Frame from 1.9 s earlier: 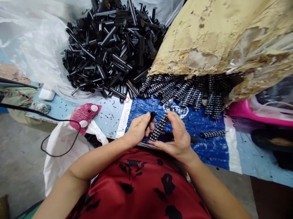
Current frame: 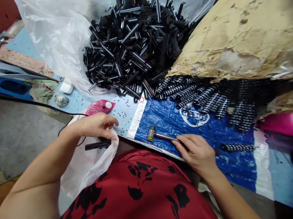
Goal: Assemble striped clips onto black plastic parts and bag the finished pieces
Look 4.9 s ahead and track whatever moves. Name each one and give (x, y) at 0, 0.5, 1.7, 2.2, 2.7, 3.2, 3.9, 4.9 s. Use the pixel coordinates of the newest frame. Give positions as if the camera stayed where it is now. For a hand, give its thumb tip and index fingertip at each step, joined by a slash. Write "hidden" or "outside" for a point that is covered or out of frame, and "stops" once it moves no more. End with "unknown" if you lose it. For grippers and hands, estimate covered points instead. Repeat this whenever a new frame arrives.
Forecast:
small mallet with yellow tip and black handle: (179, 142) (189, 142) (189, 142) (189, 142) (189, 142) (180, 142) (161, 139) (189, 140)
black-and-white striped roller: hidden hidden (194, 128) (177, 130) (169, 131) (140, 120) (141, 125) hidden
black plastic holder: hidden hidden (172, 126) (166, 125) (167, 128) (144, 116) (144, 121) hidden
left hand: (118, 136)/(118, 128) (132, 92)/(132, 95) (188, 135)/(179, 130) (177, 125)/(170, 131) (175, 123)/(174, 122) (152, 119)/(151, 115) (151, 125)/(145, 119) (131, 102)/(126, 101)
right hand: (174, 141)/(175, 137) (204, 106)/(216, 101) (212, 116)/(187, 117) (165, 141)/(193, 118) (161, 141)/(183, 122) (173, 139)/(174, 134) (158, 140)/(156, 135) (226, 97)/(228, 95)

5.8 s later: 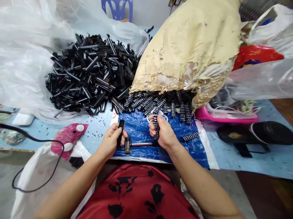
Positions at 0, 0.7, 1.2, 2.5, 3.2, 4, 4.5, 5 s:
small mallet with yellow tip and black handle: (151, 144) (151, 144) (151, 144) (151, 144) (146, 136) (155, 143) (158, 145) (158, 145)
black-and-white striped roller: (156, 127) (147, 128) (142, 139) (136, 142) (118, 133) hidden hidden hidden
black plastic holder: (120, 133) (139, 132) (136, 132) (134, 140) (118, 131) hidden hidden hidden
left hand: (125, 127)/(123, 129) (149, 136)/(148, 129) (136, 125)/(141, 133) (136, 135)/(137, 134) (127, 136)/(124, 134) unknown
right hand: (159, 114)/(149, 119) (154, 125)/(145, 117) (137, 152)/(150, 125) (134, 156)/(141, 132) (143, 135)/(142, 133) (149, 143)/(149, 140) (160, 98)/(159, 98) (176, 110)/(174, 108)

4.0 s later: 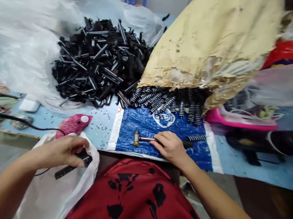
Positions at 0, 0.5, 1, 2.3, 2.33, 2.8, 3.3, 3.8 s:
black-and-white striped roller: hidden hidden hidden (160, 132) (160, 133) (151, 131) (143, 134) (141, 135)
black plastic holder: hidden hidden (121, 112) (129, 117) (127, 117) (139, 127) (136, 129) (139, 133)
right hand: (154, 141)/(154, 137) (171, 95)/(169, 95) (188, 110)/(186, 107) (161, 120)/(152, 126) (160, 120)/(152, 126) (159, 119)/(146, 122) (138, 148)/(150, 126) (136, 149)/(148, 126)

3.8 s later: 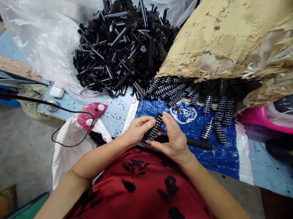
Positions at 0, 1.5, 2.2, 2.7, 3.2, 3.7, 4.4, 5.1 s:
small mallet with yellow tip and black handle: (179, 140) (179, 136) (182, 136) (182, 136) (182, 136) (182, 136) (181, 139) (155, 136)
black-and-white striped roller: hidden hidden (183, 101) (178, 123) (169, 120) (159, 129) (136, 121) (137, 123)
black plastic holder: hidden hidden (138, 92) (139, 116) (160, 122) (156, 123) (139, 118) (139, 119)
right hand: (148, 141)/(166, 118) (171, 136)/(172, 132) (182, 106)/(186, 103) (185, 110)/(170, 114) (177, 121)/(168, 108) (153, 140)/(172, 118) (172, 135)/(172, 132) (149, 135)/(148, 132)

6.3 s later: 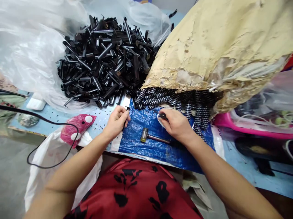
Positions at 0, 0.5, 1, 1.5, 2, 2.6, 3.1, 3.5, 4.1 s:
small mallet with yellow tip and black handle: (168, 142) (168, 142) (168, 142) (168, 142) (171, 145) (158, 151) (170, 145) stops
black-and-white striped roller: (163, 116) (165, 134) (151, 132) (146, 139) (125, 129) (126, 132) (81, 163) hidden hidden
black plastic holder: (126, 116) (137, 128) (143, 132) (144, 136) (128, 127) (128, 128) (81, 161) hidden hidden
left hand: (132, 112)/(128, 115) (145, 126)/(144, 127) (155, 136)/(149, 138) (150, 131)/(149, 131) (134, 129)/(133, 126) (134, 134)/(127, 129) (96, 156)/(96, 148) (123, 106)/(122, 104) (117, 103)/(116, 104)
right hand: (160, 117)/(158, 113) (172, 120)/(157, 122) (145, 148)/(161, 121) (142, 149)/(154, 131) (164, 143)/(165, 137) (148, 148)/(143, 142) (163, 146)/(163, 142) (156, 114)/(160, 110) (169, 120)/(168, 113)

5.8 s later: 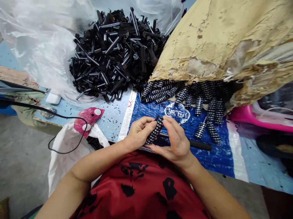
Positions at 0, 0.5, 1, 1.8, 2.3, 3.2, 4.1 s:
small mallet with yellow tip and black handle: (177, 141) (177, 141) (166, 132) (173, 137) (171, 135) stops
black-and-white striped roller: (154, 131) (145, 120) (135, 122) hidden hidden hidden hidden
black plastic holder: (152, 128) (144, 118) (136, 120) hidden hidden hidden hidden
black-and-white striped roller: hidden hidden hidden hidden (183, 94) (173, 121) (162, 132)
black plastic holder: hidden hidden hidden hidden (119, 92) (115, 120) (120, 114)
left hand: (158, 122)/(156, 124) (148, 121)/(146, 118) (141, 126)/(136, 124) (111, 128)/(112, 122) (119, 87)/(117, 90) (115, 113)/(118, 119) (126, 116)/(126, 116)
right hand: (149, 141)/(165, 122) (156, 141)/(168, 122) (158, 128)/(158, 127) (163, 136)/(165, 132) (177, 97)/(188, 91) (190, 107)/(172, 113) (166, 117)/(156, 121)

